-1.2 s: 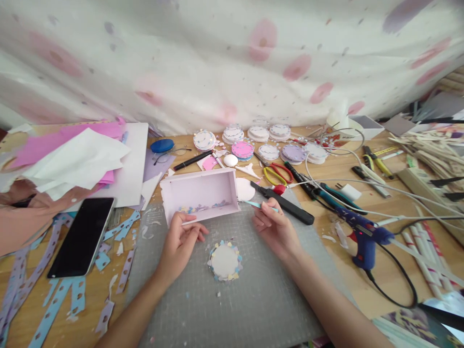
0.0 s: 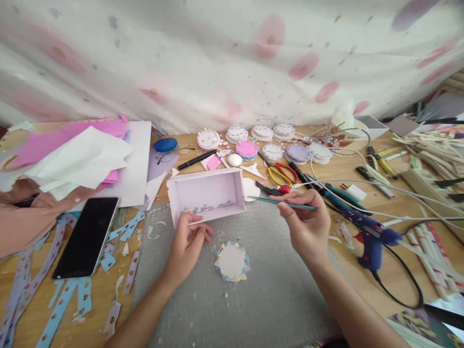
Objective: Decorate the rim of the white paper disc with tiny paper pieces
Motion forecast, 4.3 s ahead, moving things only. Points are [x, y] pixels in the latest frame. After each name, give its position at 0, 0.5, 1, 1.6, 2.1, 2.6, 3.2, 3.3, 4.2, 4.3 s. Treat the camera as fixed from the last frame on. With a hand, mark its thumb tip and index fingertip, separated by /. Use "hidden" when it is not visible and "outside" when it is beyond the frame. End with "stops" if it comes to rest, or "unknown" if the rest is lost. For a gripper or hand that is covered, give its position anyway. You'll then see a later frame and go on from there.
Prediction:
teal tweezers: [281, 203] [290, 208] [291, 211] [289, 213] [266, 207] [253, 199] [252, 200] [251, 200] [256, 206] [255, 209]
right hand: [280, 203]/[293, 207] [286, 207]/[302, 212] [288, 209]/[303, 215] [287, 212]/[300, 218] [262, 207]/[272, 213] [252, 201]/[257, 204] [248, 202]/[252, 206] [247, 202]/[252, 207] [253, 207]/[256, 211] [251, 209]/[252, 212]

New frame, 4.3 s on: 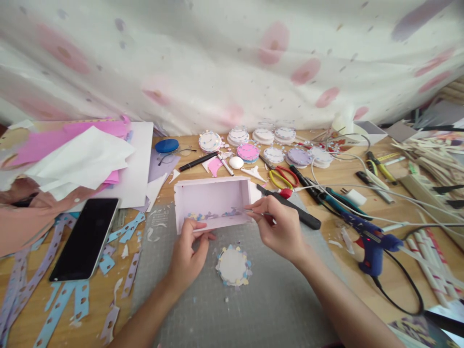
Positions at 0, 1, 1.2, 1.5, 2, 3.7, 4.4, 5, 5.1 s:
teal tweezers: [257, 213] [270, 223] [271, 237] [260, 254] [261, 254] [208, 334] [248, 312] [251, 317] [253, 317]
blue hot glue gun: [373, 240] [373, 240] [373, 240] [373, 240] [373, 240] hidden [324, 278] [323, 280] [326, 282]
tiny blue paper piece: hidden [238, 215] [237, 227] [220, 244] [221, 243] [212, 260] [253, 287] [256, 293] [256, 293]
left hand: [207, 234]/[203, 230] [207, 233]/[203, 217] [207, 234]/[207, 216] [215, 248]/[220, 246] [213, 247]/[219, 247] [213, 284]/[208, 320] [248, 313]/outside [249, 320]/outside [251, 318]/outside
right hand: [253, 212]/[254, 216] [268, 222]/[280, 232] [269, 236]/[282, 248] [258, 253]/[269, 266] [259, 254]/[270, 263] unknown

